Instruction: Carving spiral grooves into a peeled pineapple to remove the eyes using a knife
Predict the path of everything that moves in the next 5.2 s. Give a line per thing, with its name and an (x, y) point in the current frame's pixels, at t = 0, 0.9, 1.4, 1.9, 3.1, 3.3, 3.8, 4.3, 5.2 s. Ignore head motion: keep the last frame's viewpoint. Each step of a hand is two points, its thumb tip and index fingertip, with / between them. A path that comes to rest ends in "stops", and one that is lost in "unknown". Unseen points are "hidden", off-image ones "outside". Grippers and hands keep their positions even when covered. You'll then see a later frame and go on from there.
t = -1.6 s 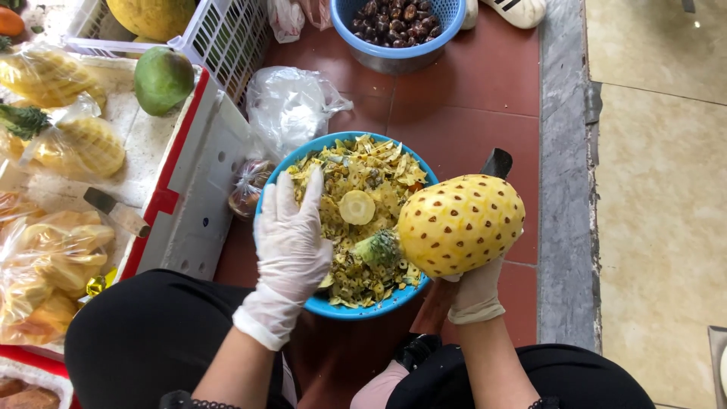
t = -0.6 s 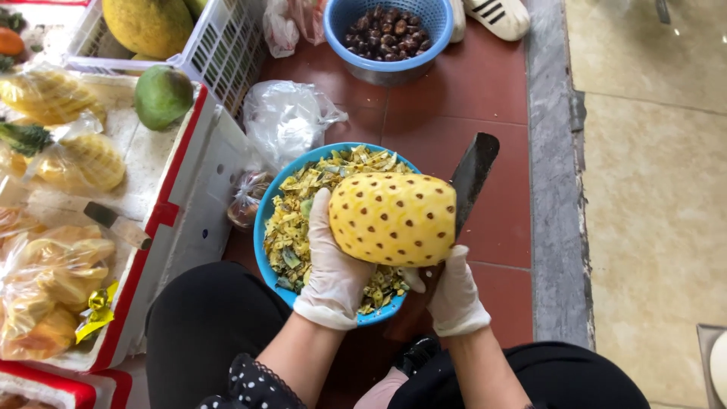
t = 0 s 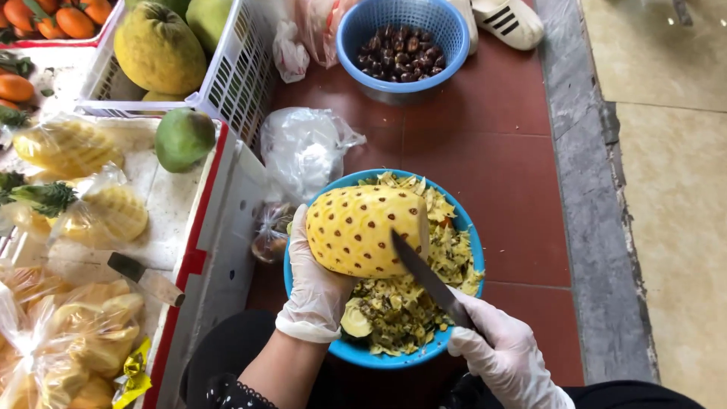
peeled pineapple: (367, 232) hidden hidden hidden hidden hidden (338, 243) (314, 242) (313, 245)
large black-bladed knife: (445, 298) (417, 307) (411, 319) (431, 314) (406, 297) (394, 330) (404, 309) (385, 318) (404, 307)
right hand: (465, 323)/(447, 288) (422, 333)/(419, 296) (416, 342)/(419, 322) (436, 327)/(405, 339) (423, 316)/(376, 350) (412, 365)/(402, 349) (407, 339)/(402, 329) (392, 348)/(381, 342) (424, 326)/(361, 364)

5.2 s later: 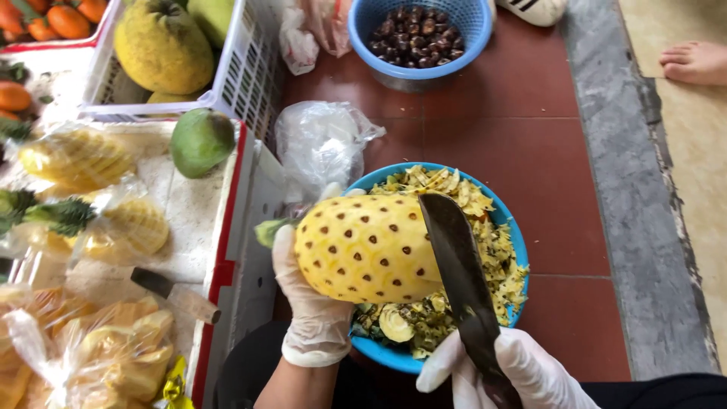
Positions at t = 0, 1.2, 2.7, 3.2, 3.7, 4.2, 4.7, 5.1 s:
peeled pineapple: (368, 248) (352, 263) (331, 274) (346, 284) (334, 272) (340, 275) (366, 278) (354, 259)
large black-bladed knife: (475, 312) (445, 297) (390, 330) (388, 325) (422, 321) (419, 317) (416, 308) (398, 349)
left hand: (279, 227)/(335, 185) (268, 239)/(329, 198) (238, 301)/(250, 253) (250, 292)/(285, 231) (256, 287)/(277, 242) (257, 284)/(275, 244) (270, 284)/(282, 245) (271, 270)/(289, 238)
right hand: (506, 335)/(428, 374) (474, 313)/(416, 341) (409, 368)/(382, 360) (413, 363)/(379, 347) (456, 344)/(385, 406) (472, 311)/(416, 333) (438, 345)/(385, 374) (413, 400)/(414, 360)

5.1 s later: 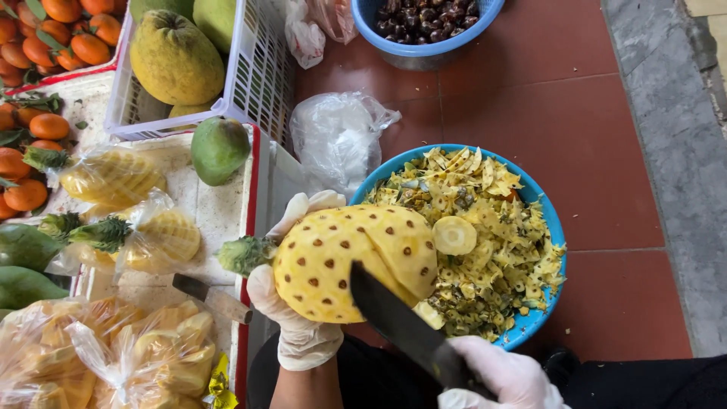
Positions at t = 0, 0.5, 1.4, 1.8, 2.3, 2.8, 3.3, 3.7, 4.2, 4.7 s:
peeled pineapple: (354, 262) (344, 253) (350, 257) (361, 254) (361, 254) (378, 266) (364, 243) (366, 236) (367, 239) (376, 236)
large black-bladed knife: (420, 343) (433, 330) (422, 311) (472, 309) (463, 309) (462, 293) (427, 317) (432, 316) (429, 302) (430, 293)
left hand: (266, 282)/(289, 245) (259, 249)/(304, 190) (265, 247)/(318, 196) (281, 231)/(332, 183) (284, 226)/(335, 182) (292, 229)/(346, 191) (290, 228)/(334, 193) (290, 231)/(327, 201) (295, 230)/(321, 209) (295, 226)/(327, 201)
right hand: (437, 396)/(438, 353) (452, 365)/(452, 342) (440, 350)/(430, 342) (485, 347)/(446, 358) (510, 323)/(450, 313) (489, 320)/(425, 365) (447, 355)/(440, 337) (446, 350)/(449, 329) (441, 339)/(445, 328) (435, 328)/(439, 329)

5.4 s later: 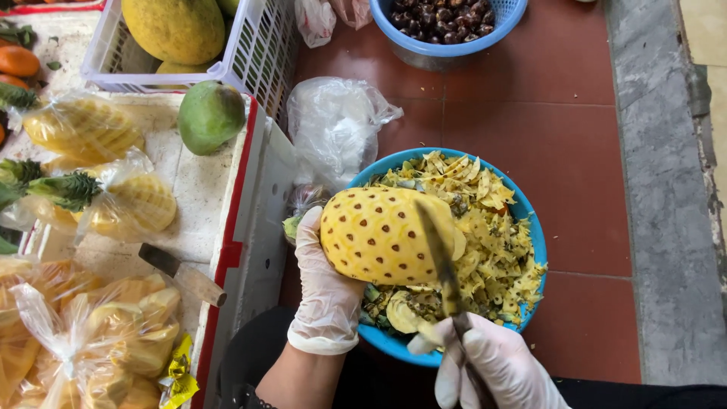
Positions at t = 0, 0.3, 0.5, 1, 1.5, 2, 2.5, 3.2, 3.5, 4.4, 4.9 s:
peeled pineapple: (386, 235) (384, 237) (384, 238) (396, 242) (391, 231) (386, 233) (400, 242) (419, 255) (415, 246) (401, 238) (402, 240)
large black-bladed knife: (452, 301) (452, 296) (449, 294) (450, 276) (429, 293) (426, 300) (419, 299) (427, 289) (426, 307) (455, 291) (454, 291)
left hand: (310, 203)/(345, 181) (301, 207)/(336, 183) (301, 208)/(336, 184) (315, 210)/(346, 186) (318, 214)/(344, 183) (309, 219)/(340, 181) (324, 233)/(340, 212) (350, 248)/(361, 215) (344, 242)/(357, 212) (325, 220)/(355, 185) (326, 229)/(345, 205)
right hand: (459, 342)/(415, 344) (478, 320)/(416, 355) (475, 317)/(414, 355) (469, 296)/(406, 348) (453, 322)/(412, 333) (436, 336)/(431, 329) (436, 336)/(430, 336) (453, 337)/(412, 297) (444, 357)/(402, 331) (486, 319)/(413, 353) (482, 323)/(410, 359)

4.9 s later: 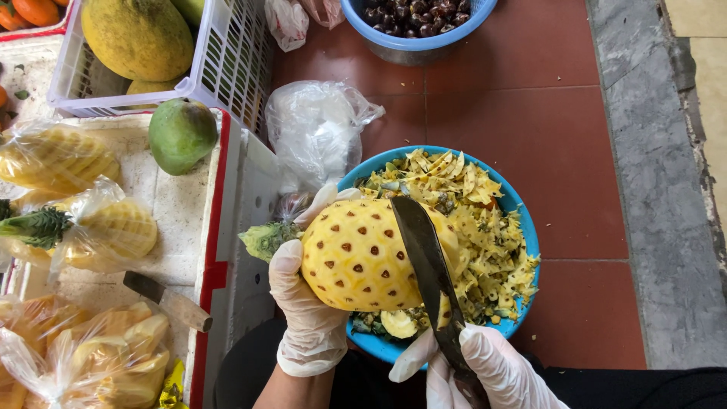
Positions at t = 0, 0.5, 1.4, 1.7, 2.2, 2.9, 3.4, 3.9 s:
peeled pineapple: (377, 253) (385, 264) (392, 270) (388, 260) (379, 237) (372, 238) (386, 243) (385, 249)
large black-bladed knife: (440, 298) (442, 291) (445, 289) (471, 285) (410, 309) (401, 302) stops
left hand: (293, 250)/(315, 220) (306, 268)/(315, 228) (316, 280)/(339, 231) (350, 272)/(361, 198) (302, 230)/(327, 187) (292, 233)/(315, 192) (309, 246)/(319, 223) (314, 266)/(324, 227)
right hand: (469, 332)/(401, 372) (475, 314)/(406, 350) (477, 323)/(402, 359) (483, 309)/(418, 352) (429, 346)/(423, 347) (418, 346)/(409, 341) (415, 337)/(400, 337) (417, 342)/(386, 344)

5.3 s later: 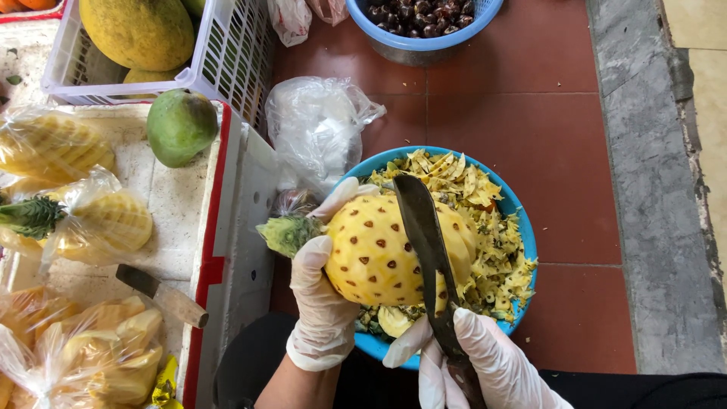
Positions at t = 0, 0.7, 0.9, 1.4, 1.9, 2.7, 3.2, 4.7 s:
peeled pineapple: (396, 249) (403, 250) (392, 245) (377, 234) (389, 241) (404, 251) (402, 262) (398, 284)
large black-bladed knife: (437, 284) (441, 282) (455, 280) (404, 301) (401, 291) (421, 287) (483, 298) (439, 337)
left hand: (326, 253)/(338, 215) (350, 252)/(363, 198) (341, 240)/(367, 200) (296, 227)/(325, 185) (313, 238)/(321, 215) (343, 264)/(352, 189) (343, 276)/(343, 199) (307, 276)/(335, 224)
right hand: (466, 312)/(391, 358) (462, 299)/(397, 346) (468, 306)/(390, 340) (415, 338)/(402, 331) (412, 335)/(406, 336) (434, 327)/(400, 326) (488, 328)/(426, 347) (473, 395)/(433, 383)

